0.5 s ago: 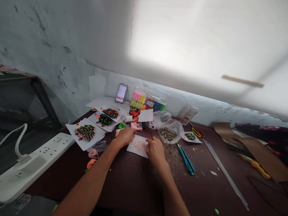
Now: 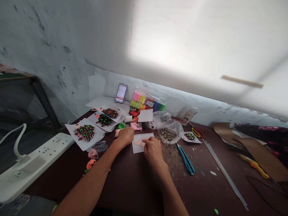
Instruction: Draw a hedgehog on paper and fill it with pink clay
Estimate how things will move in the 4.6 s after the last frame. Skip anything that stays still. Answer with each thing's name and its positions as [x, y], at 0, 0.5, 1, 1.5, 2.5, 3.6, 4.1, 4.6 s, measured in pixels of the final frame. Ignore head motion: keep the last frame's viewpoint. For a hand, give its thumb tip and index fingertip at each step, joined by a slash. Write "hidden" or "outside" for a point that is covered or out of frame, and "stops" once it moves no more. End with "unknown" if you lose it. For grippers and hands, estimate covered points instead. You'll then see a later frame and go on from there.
right hand: [146, 144]/[141, 142] [139, 147]/[135, 146] [138, 147]/[134, 146] [140, 146]/[134, 144] [145, 144]/[140, 141] [145, 143]/[140, 141] [144, 147]/[137, 142] [143, 145]/[138, 142]

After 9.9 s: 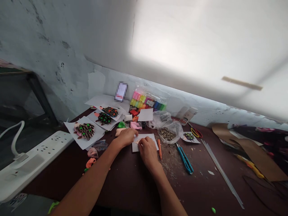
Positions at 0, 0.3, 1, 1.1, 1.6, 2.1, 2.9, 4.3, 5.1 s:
left hand: [133, 137]/[137, 136] [132, 136]/[137, 136] [143, 133]/[143, 137] [148, 134]/[146, 138] [143, 129]/[140, 130] [135, 135]/[138, 136] stops
right hand: [140, 143]/[139, 145] [143, 144]/[141, 146] [145, 136]/[144, 140] [144, 134]/[144, 138] [145, 137]/[139, 134] [143, 146]/[137, 143] [140, 148]/[137, 147] [143, 147]/[137, 144] [142, 148]/[135, 143]

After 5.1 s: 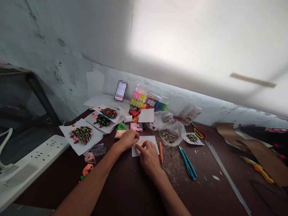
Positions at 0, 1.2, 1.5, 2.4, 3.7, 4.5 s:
right hand: [143, 151]/[135, 146] [142, 151]/[137, 149] [143, 151]/[138, 148] [141, 150]/[139, 151] [143, 150]/[139, 147] [143, 149]/[139, 147]

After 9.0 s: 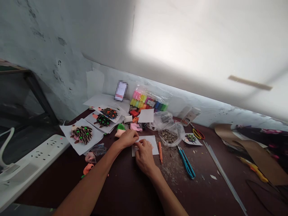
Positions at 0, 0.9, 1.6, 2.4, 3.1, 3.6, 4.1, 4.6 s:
right hand: [139, 151]/[133, 146] [138, 153]/[133, 148] [138, 150]/[134, 148] [136, 151]/[133, 147] [134, 151]/[133, 146] [130, 154]/[132, 145] [130, 155]/[133, 149] [133, 153]/[135, 148]

